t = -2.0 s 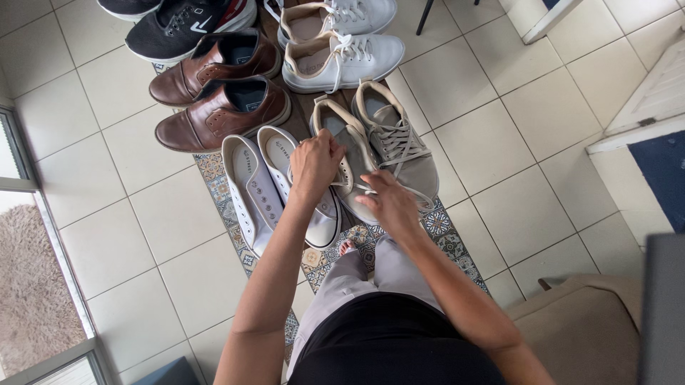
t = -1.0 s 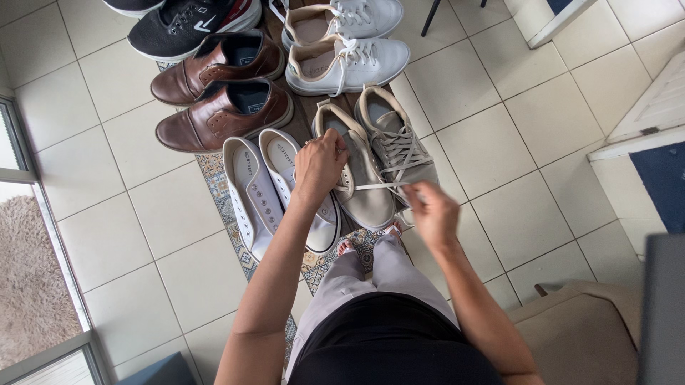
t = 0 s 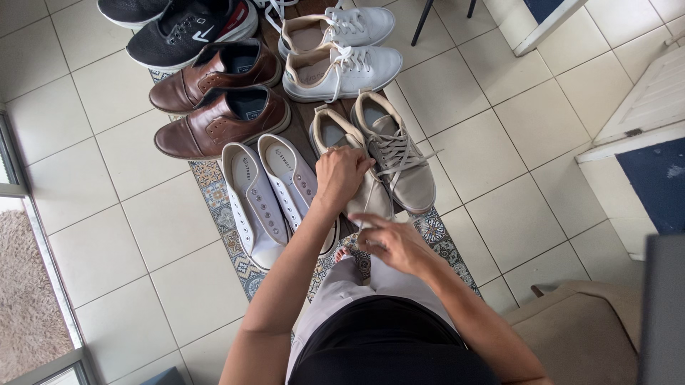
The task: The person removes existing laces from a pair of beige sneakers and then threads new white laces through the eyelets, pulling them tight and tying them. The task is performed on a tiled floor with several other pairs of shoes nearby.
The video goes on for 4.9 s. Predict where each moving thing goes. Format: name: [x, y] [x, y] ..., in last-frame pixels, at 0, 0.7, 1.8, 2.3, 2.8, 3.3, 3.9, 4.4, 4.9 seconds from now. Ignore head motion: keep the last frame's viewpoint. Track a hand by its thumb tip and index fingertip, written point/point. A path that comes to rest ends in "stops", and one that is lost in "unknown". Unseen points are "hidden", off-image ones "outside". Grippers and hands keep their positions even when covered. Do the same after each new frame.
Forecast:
beige shoelace: [370, 199] [362, 208] [467, 16] outside outside outside hidden hidden hidden
beige shoelace: [397, 154] [397, 154] [397, 154] [397, 154] [397, 154] [390, 125] [396, 141] stops
left hand: [375, 165]/[359, 167] [356, 228]/[346, 229] [435, 57]/[421, 61] outside outside [364, 115]/[358, 101] [365, 131]/[369, 124] stops
right hand: [363, 246]/[362, 244] [354, 190]/[365, 188] [491, 104]/[467, 111] [488, 85]/[475, 97] [457, 65]/[445, 68] [389, 119]/[377, 111] [413, 118]/[412, 107] [392, 131]/[388, 116] [383, 129]/[384, 120]

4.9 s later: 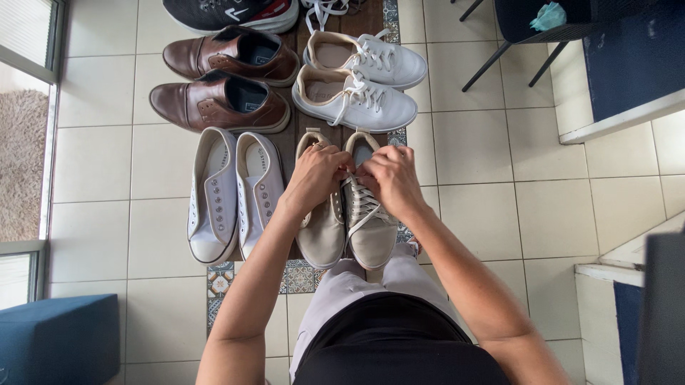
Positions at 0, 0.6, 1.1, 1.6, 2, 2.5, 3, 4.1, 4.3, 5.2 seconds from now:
beige shoelace: [363, 200] [371, 197] [370, 195] [372, 194] [347, 193] [368, 197] [375, 197] [376, 191] [380, 195] [374, 201]
left hand: [343, 174]/[349, 168] [349, 173]/[352, 167] [357, 179]/[353, 173] [365, 176]/[369, 165] [275, 177]/[266, 175] [344, 176]/[354, 169] [345, 172]/[354, 173] [343, 169]/[352, 171] [347, 175]/[354, 172] [365, 187]/[364, 173]
right hand: [360, 178]/[363, 171] [444, 159]/[444, 159] [382, 174]/[376, 168] [382, 175]/[377, 168] [386, 179]/[378, 172] [359, 191]/[364, 179] [395, 192]/[399, 184] [400, 177]/[407, 177] [428, 175]/[434, 180] [370, 173]/[370, 166]

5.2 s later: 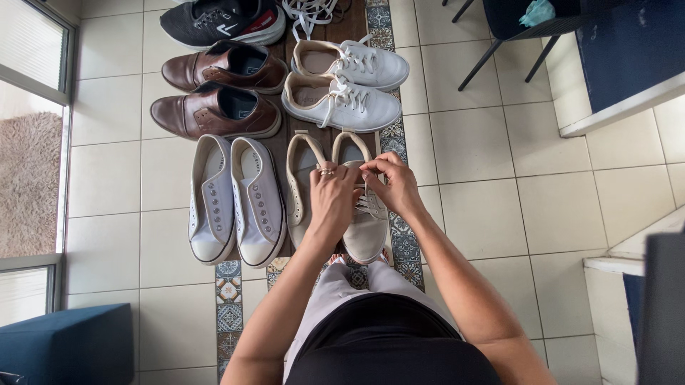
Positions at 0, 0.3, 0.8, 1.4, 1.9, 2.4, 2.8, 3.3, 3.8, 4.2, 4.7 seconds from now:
beige shoelace: [365, 201] [344, 194] [361, 202] [349, 202] [372, 197] [370, 197] [362, 201] [378, 189] [370, 203] [353, 198] [342, 196]
left hand: [358, 187]/[356, 174] [301, 185]/[297, 186] [361, 188]/[362, 182] [329, 192]/[316, 197] [350, 180]/[336, 181] [350, 180]/[337, 179] [350, 180]/[337, 180] [349, 179]/[336, 179] [368, 192]/[364, 183] [318, 197]/[313, 194] [292, 194]/[287, 195]
right hand: [364, 174]/[363, 167] [364, 174]/[364, 169] [365, 177]/[365, 169] [356, 199]/[362, 190] [399, 189]/[404, 187] [387, 171]/[390, 172] [363, 198]/[368, 182] [440, 166]/[440, 165] [375, 174]/[386, 162] [371, 176]/[380, 154] [374, 174]/[382, 155]

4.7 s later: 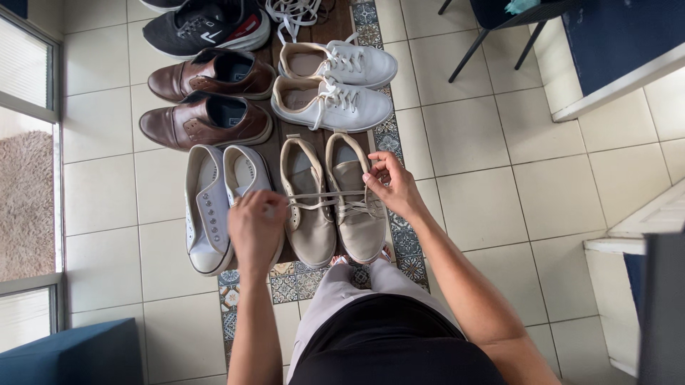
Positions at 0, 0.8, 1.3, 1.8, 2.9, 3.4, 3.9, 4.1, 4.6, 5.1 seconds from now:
beige shoelace: [334, 200] [321, 206] [346, 207] [355, 202] [333, 211] [372, 196] [372, 206] [372, 206] [365, 208] [332, 210]
left hand: [284, 200]/[278, 202] [281, 212]/[272, 207] [341, 185]/[327, 178] [327, 184]/[322, 179] [329, 185]/[322, 179] [331, 185]/[322, 167] [357, 203]/[356, 195] [364, 201]/[361, 194] [347, 208]/[353, 193] [282, 222]/[275, 220]
right hand: [365, 176]/[372, 156] [357, 186]/[359, 172] [351, 205]/[354, 202] [383, 196]/[388, 194] [344, 196]/[346, 194] [421, 176]/[425, 176] [362, 173]/[376, 161] [362, 173]/[373, 157] stops

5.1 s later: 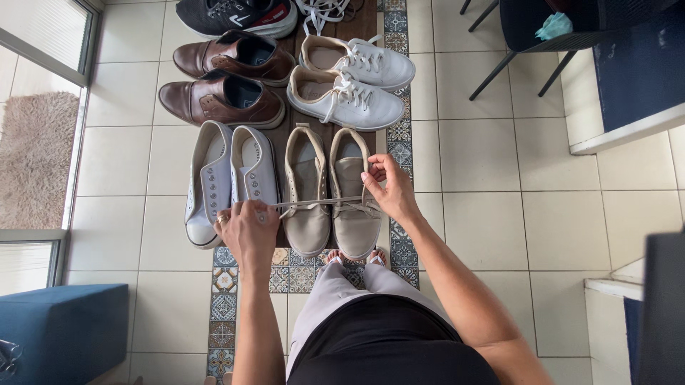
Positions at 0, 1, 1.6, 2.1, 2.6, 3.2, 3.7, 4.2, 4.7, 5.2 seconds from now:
beige shoelace: [326, 203] [324, 199] [360, 198] [365, 194] [339, 199] [340, 197] [374, 198] [366, 197] [341, 205] [340, 200]
left hand: [276, 207]/[269, 205] [308, 178]/[296, 173] [336, 177]/[325, 167] [334, 178]/[323, 167] [334, 178]/[324, 166] [335, 178]/[325, 166] [347, 192]/[342, 172] [361, 199]/[361, 183] [318, 212]/[311, 199] [311, 195]/[309, 194]
right hand: [363, 174]/[371, 160] [343, 201]/[353, 194] [390, 197]/[398, 194] [411, 188]/[416, 187] [355, 190]/[353, 191] [347, 196]/[349, 192] [405, 177]/[411, 174] [361, 178]/[378, 156] [360, 177]/[373, 160] [360, 177]/[372, 159]

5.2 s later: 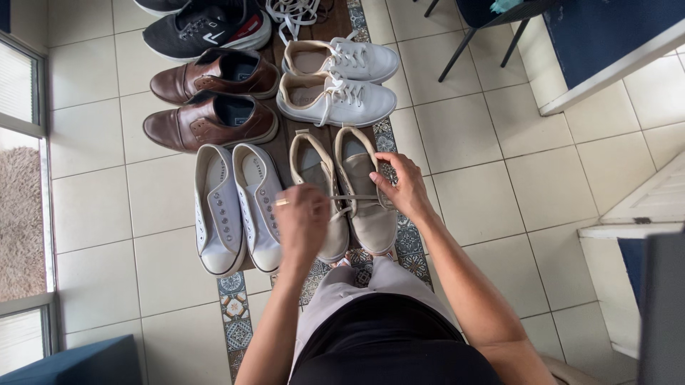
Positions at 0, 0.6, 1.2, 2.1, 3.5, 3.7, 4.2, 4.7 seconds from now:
beige shoelace: [354, 200] [356, 199] [330, 206] [411, 257] [363, 216] [353, 207] [385, 221] [353, 196]
left hand: [324, 200]/[323, 200] [338, 189]/[345, 186] [307, 182]/[305, 177] [351, 168]/[344, 162] [343, 215]/[339, 209] [328, 204]/[324, 200] [332, 184]/[328, 176] [335, 184]/[328, 168]
right hand: [370, 174]/[378, 154] [371, 171]/[376, 152] [372, 182]/[378, 163] [470, 311]/[470, 317] [362, 219]/[366, 206] [364, 210]/[366, 210] [409, 219]/[412, 217] [360, 195]/[364, 195]

